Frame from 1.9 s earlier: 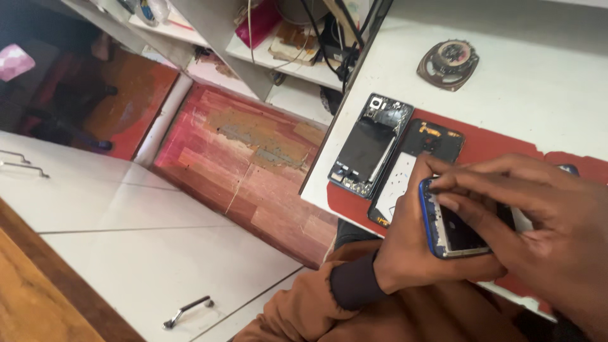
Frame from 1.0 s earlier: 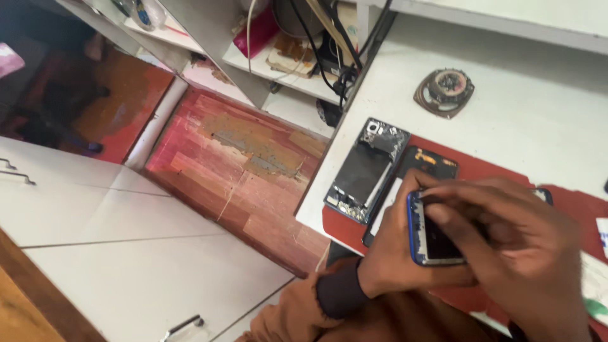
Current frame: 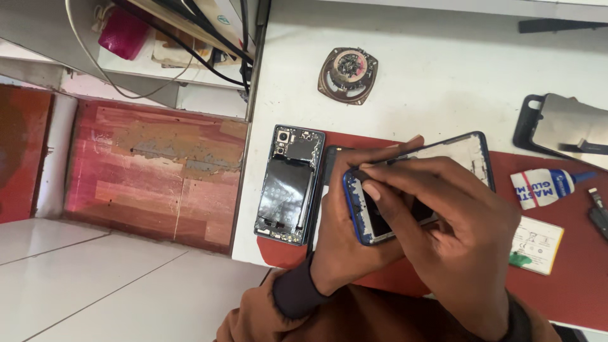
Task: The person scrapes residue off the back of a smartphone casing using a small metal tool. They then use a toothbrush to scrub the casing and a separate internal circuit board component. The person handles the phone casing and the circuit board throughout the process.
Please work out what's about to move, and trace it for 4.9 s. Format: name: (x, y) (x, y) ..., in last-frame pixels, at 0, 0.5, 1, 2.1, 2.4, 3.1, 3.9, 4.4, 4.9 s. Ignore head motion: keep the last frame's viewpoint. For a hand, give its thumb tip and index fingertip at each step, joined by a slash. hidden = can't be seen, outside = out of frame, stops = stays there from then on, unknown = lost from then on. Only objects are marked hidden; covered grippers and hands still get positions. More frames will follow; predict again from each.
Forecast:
blue smartphone casing frame: (418, 187) (428, 205) (427, 208) (415, 200) (416, 200) (414, 200) (412, 197) (408, 189) (398, 188)
small dark metal scraper blade: (362, 174) hidden hidden (368, 187) (365, 188) (365, 191) (365, 193) (391, 179) (384, 173)
left hand: (425, 215)/(387, 162) (421, 248)/(392, 175) (424, 251)/(386, 192) (417, 241)/(383, 174) (415, 238)/(383, 173) (408, 234)/(380, 174) (406, 233)/(379, 173) (415, 233)/(373, 172) (412, 235)/(365, 180)
right hand: (374, 187)/(378, 163) (377, 214)/(365, 183) (376, 199)/(376, 173) (377, 202)/(391, 181) (374, 201)/(386, 181) (360, 213)/(366, 193) (365, 202)/(385, 185) (382, 184)/(401, 173) (401, 177)/(418, 168)

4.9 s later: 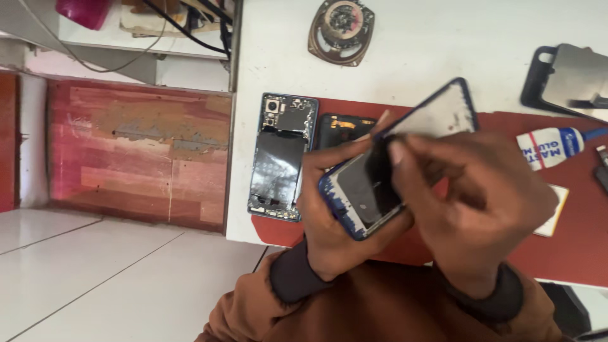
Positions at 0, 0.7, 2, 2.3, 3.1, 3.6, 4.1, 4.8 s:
blue smartphone casing frame: (399, 159) (398, 158) (384, 172) (406, 165) (429, 195) (427, 203) (424, 196) (402, 169)
small dark metal scraper blade: (384, 143) hidden (423, 118) (455, 114) (533, 104) (497, 101) (499, 95) (475, 113)
left hand: (415, 208)/(363, 151) (411, 208)/(356, 154) (408, 217)/(344, 165) (399, 231)/(351, 161) (305, 184)/(387, 141) (386, 185)/(446, 213) (380, 180)/(436, 209) (348, 168)/(417, 156)
right hand: (403, 146)/(422, 135) (380, 166)/(390, 152) (430, 129)/(443, 112) (337, 215)/(340, 188) (525, 110)/(535, 106) (505, 98)/(513, 97) (510, 99)/(516, 94) (484, 129)/(500, 117)

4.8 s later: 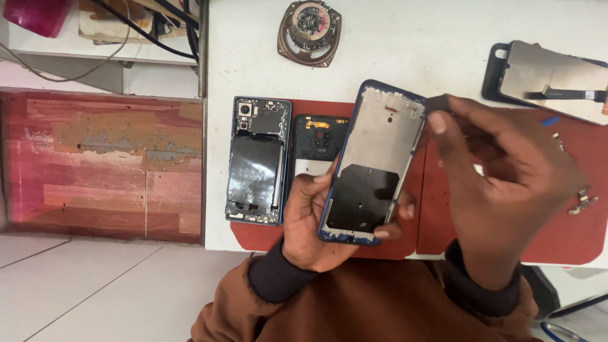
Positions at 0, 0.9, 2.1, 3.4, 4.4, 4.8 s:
blue smartphone casing frame: (373, 162) (374, 173) (353, 162) (361, 208) (342, 179) (342, 147)
small dark metal scraper blade: (437, 104) (405, 103) hidden hidden (479, 150) (479, 150)
left hand: (321, 164)/(387, 149) (339, 164)/(374, 130) (313, 144)/(368, 127) (319, 182)/(376, 143) (285, 150)/(376, 118) (291, 130)/(368, 98)
right hand: (446, 119)/(460, 106) (403, 107)/(417, 98) (354, 245)/(333, 220) outside/(560, 184) outside (520, 165)/(508, 163)

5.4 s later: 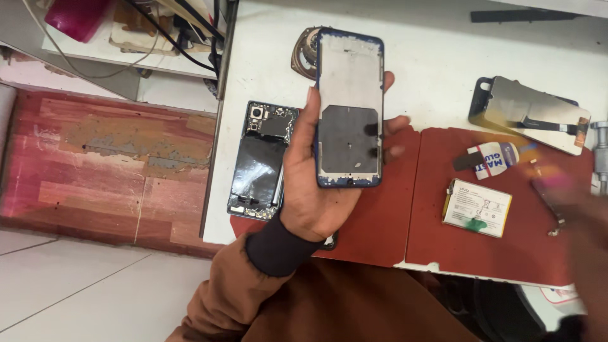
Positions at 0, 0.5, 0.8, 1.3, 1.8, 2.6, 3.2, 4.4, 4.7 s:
blue smartphone casing frame: (350, 108) (341, 100) (357, 103) (347, 105) (367, 116) (367, 132) (369, 144) (368, 146) (373, 152)
yellow and pink toothbrush: (537, 161) (517, 166) (429, 202) (419, 184) (436, 206) (425, 183) (451, 165) (535, 155) (449, 142)
left hand: (306, 95)/(364, 75) (299, 96)/(358, 64) (315, 111)/(360, 72) (308, 111)/(366, 88) (325, 116)/(370, 86) (328, 132)/(362, 104) (329, 149)/(346, 110) (324, 138)/(353, 107) (333, 145)/(359, 117)
right hand: (419, 227)/(415, 214) (518, 206)/(512, 194) (444, 208)/(443, 192) (428, 195)/(429, 185) (459, 214)/(450, 206) (449, 193)/(445, 190) (473, 182)/(462, 193) (543, 173)/(525, 176) (483, 172)/(485, 162)

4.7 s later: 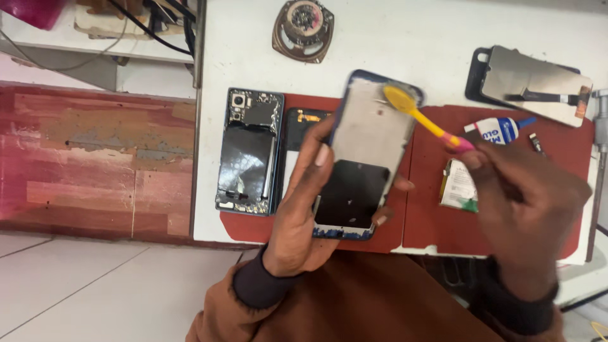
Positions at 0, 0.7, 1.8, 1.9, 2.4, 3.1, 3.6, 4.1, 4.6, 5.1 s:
blue smartphone casing frame: (366, 155) (364, 170) (378, 180) (366, 176) (377, 193) (378, 199) (364, 152) (328, 113) (300, 122) (314, 138)
yellow and pink toothbrush: (450, 140) (521, 131) (429, 154) (500, 98) (506, 114) (539, 94) (569, 112) (379, 213) (452, 164) (435, 216)
left hand: (320, 151)/(350, 114) (320, 146)/(354, 115) (320, 143)/(377, 127) (312, 145)/(369, 126) (337, 164)/(388, 138) (355, 185)/(385, 144) (316, 138)/(352, 101) (279, 118)/(303, 80) (256, 134)/(282, 83) (299, 138)/(284, 90)
right hand: (487, 166)/(490, 153) (532, 145)/(521, 145) (460, 156)/(443, 149) (483, 142)/(466, 134) (543, 119)/(525, 114) (528, 124)/(517, 126) (509, 142)/(501, 145) (409, 219)/(407, 212) (480, 183)/(470, 181) (376, 209)/(406, 174)

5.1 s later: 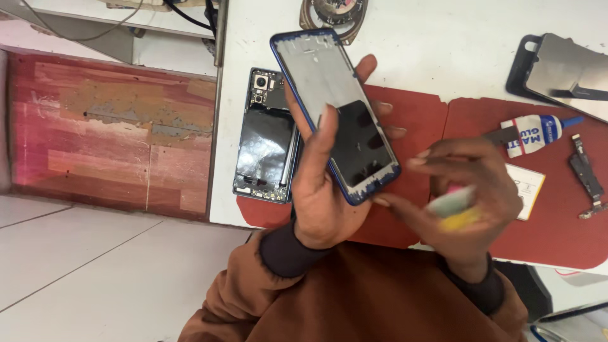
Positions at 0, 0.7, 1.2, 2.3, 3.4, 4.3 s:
blue smartphone casing frame: (334, 116) (309, 109) (321, 112) (336, 138) (370, 124) (349, 107)
yellow and pink toothbrush: (456, 207) (455, 123) (503, 131) (437, 216) (414, 146) (391, 159)
left hand: (319, 115)/(305, 63) (359, 132)/(325, 64) (354, 136)/(311, 44) (279, 141)/(377, 88) (373, 166)/(350, 81) (346, 128)/(336, 51)
right hand: (392, 196)/(429, 161) (398, 190)/(384, 184) (408, 198)/(392, 184) (452, 205)/(467, 193) (415, 174)/(413, 179) (399, 181)/(398, 195)

